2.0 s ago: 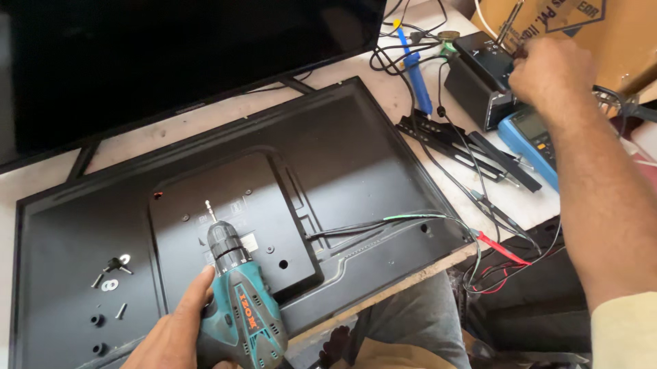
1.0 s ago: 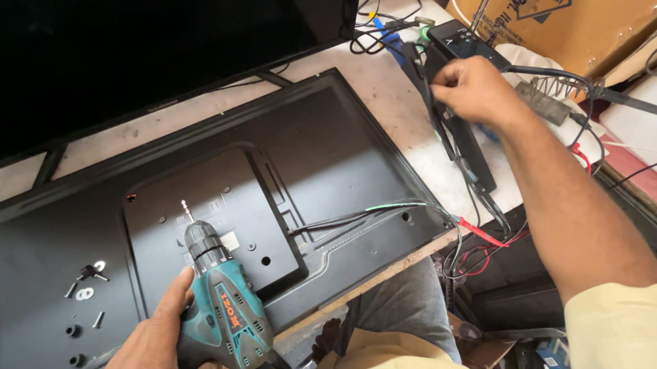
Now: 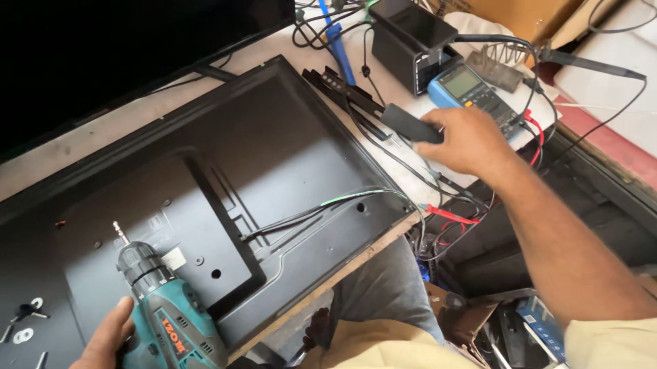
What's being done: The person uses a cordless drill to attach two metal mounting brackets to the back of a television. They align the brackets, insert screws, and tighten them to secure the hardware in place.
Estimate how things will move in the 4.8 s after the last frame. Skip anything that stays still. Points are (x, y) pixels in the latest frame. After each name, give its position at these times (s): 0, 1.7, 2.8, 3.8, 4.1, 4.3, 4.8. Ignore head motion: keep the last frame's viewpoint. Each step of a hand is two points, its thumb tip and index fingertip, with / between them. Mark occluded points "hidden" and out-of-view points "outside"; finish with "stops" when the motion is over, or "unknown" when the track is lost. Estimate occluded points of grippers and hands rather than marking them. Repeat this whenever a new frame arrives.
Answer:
black metal mounting bracket: (347, 105) (347, 105) (347, 105) (324, 83) (333, 51) (354, 35) (297, 153)
black metal mounting bracket: (355, 96) (355, 96) (355, 96) (333, 74) (339, 45) (365, 28) (315, 131)
multimeter probes with red and black leads: (458, 191) (473, 150) (478, 127) (436, 121) (436, 121) (436, 121) hidden
right hand: (420, 148)/(426, 120) (454, 162)/(462, 151) (492, 143)/(493, 120) (322, 103)/(325, 75) (324, 51)/(324, 33) outside (256, 108)/(254, 108)

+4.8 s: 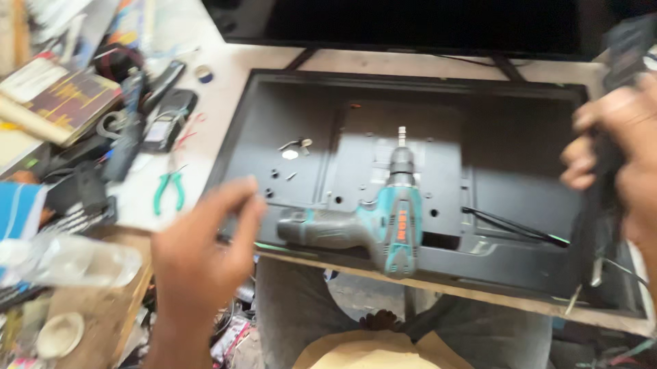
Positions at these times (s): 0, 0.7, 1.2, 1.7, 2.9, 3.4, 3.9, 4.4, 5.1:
black metal mounting bracket: (601, 174) (426, 177) stops
black metal mounting bracket: (614, 169) (464, 214) stops
small black plastic spacer: (299, 144) (300, 140) (297, 124) (363, 186) (523, 185) (537, 201) (496, 207) (446, 219) hidden
silver screw with washer: (306, 145) (306, 145) (306, 145) hidden (303, 147) (305, 125) (332, 120) (447, 206) (449, 228)
left hand: (265, 206)/(255, 187) (298, 144)/(301, 134) (297, 130)/(300, 119) (358, 196)/(373, 178) (305, 144)/(308, 141) (304, 127)/(306, 126) (327, 126)/(329, 119) (442, 211)/(441, 208) (441, 241)/(442, 229)
right hand: (582, 115)/(572, 114) (450, 181)/(453, 132) (455, 175)/(459, 145) (383, 199)/(370, 175) (531, 194)/(540, 181) (556, 203)/(538, 189) (512, 210)/(504, 193) (448, 220)/(445, 207) (454, 239)/(455, 228)

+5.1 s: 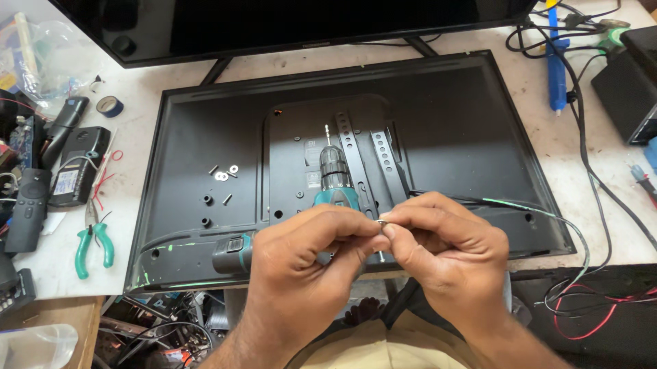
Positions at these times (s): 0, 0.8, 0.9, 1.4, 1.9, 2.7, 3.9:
black metal mounting bracket: (390, 174) (390, 174) (402, 198) (454, 161) (441, 139) stops
small black plastic spacer: hidden hidden hidden hidden (385, 138) (355, 129) hidden
silver screw with washer: (381, 222) (312, 199) (298, 213) (302, 218) (314, 183) (312, 188) (316, 191)
left hand: (375, 239)/(372, 227) (311, 201)/(303, 198) (298, 212)/(290, 210) (301, 221)/(291, 218) (308, 185)/(299, 181) (307, 186)/(299, 182) (311, 192)/(305, 184)
right hand: (392, 230)/(390, 219) (418, 194)/(426, 203) (405, 200)/(425, 204) (454, 151)/(469, 158) (388, 143)/(383, 131) (359, 135)/(355, 113) (380, 192)/(403, 200)

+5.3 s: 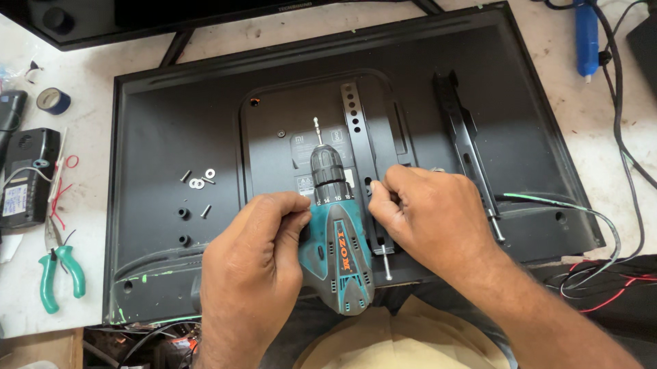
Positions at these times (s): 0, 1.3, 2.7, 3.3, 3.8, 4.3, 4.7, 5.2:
black metal mounting bracket: (365, 164) (367, 169) (374, 170) (374, 173) (374, 171) (378, 170) (379, 164) (381, 160)
silver screw with washer: (309, 209) (321, 200) (357, 123) (355, 122) (356, 123) (358, 118) (354, 113) (363, 108)
left hand: (300, 214)/(299, 203) (311, 199)/(310, 186) (344, 115)/(347, 116) (335, 116)/(343, 119) (342, 121)/(341, 118) (342, 119)/(343, 110) (339, 115)/(333, 108) (346, 111)/(342, 103)
right hand: (374, 188)/(398, 199) (382, 284)/(395, 232) (389, 286)/(391, 245) (389, 287)/(393, 246) (387, 285)/(392, 243) (389, 287)/(394, 236) (390, 282)/(401, 230) (389, 277)/(401, 229)

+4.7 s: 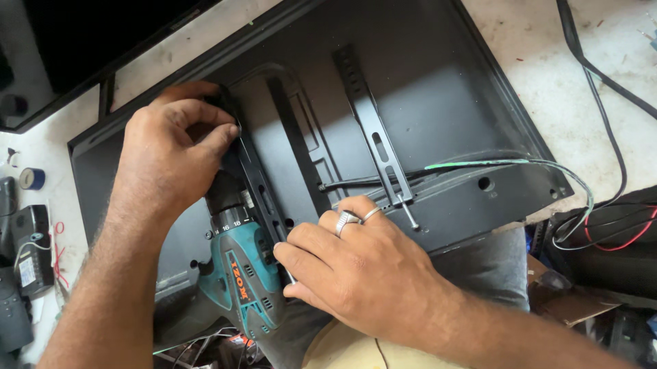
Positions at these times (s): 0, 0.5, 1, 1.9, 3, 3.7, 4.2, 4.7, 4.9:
teal cordless drill: (238, 275) (238, 275) (238, 275) (7, 237) (31, 169) (122, 137) (138, 132) (143, 128) (143, 126)
black metal mounting bracket: (257, 182) (260, 177) (261, 182) (241, 187) (243, 190) stops
left hand: (230, 132)/(226, 125) (234, 126)/(231, 118) (236, 135)/(236, 123) (78, 284)/(36, 207) (72, 170)/(33, 132) (69, 109)/(119, 97) (92, 112)/(131, 99) (110, 96)/(142, 99) (114, 101)/(131, 110)

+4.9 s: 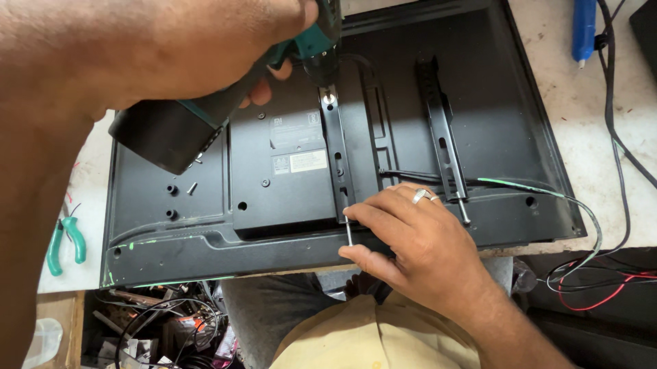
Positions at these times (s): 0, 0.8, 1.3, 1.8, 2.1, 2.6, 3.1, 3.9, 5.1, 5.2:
teal cordless drill: (265, 62) (257, 68) (111, 258) (270, 250) (272, 238) (140, 247) (126, 218) (141, 235) stops
black metal mounting bracket: (337, 147) (335, 149) (329, 149) (322, 152) (317, 145) stops
black metal mounting bracket: (440, 129) (440, 129) (440, 129) (440, 129) (440, 129) (469, 101) (269, 182) (305, 211) (214, 260) (214, 260)
small silver screw: hidden hidden (173, 156) (173, 156) (173, 156) (173, 156) (173, 156) (188, 153) (228, 226) (234, 233)
left hand: (268, 28)/(262, 44) (263, 44)/(252, 53) (165, 320)/(139, 206) (237, 299)/(252, 241) (233, 283)/(256, 224) (123, 296)/(91, 227) (112, 261)/(101, 205) (167, 163)/(185, 156) (208, 231)/(200, 174) (209, 249)/(194, 191)
right hand: (345, 254)/(354, 212) (344, 255)/(353, 208) (345, 253)/(352, 211) (346, 251)/(348, 207) (439, 170)/(465, 141) (483, 143)/(480, 94) (307, 211)/(292, 191) (343, 249)/(333, 226) (251, 261)/(250, 221) (246, 251)/(242, 219)

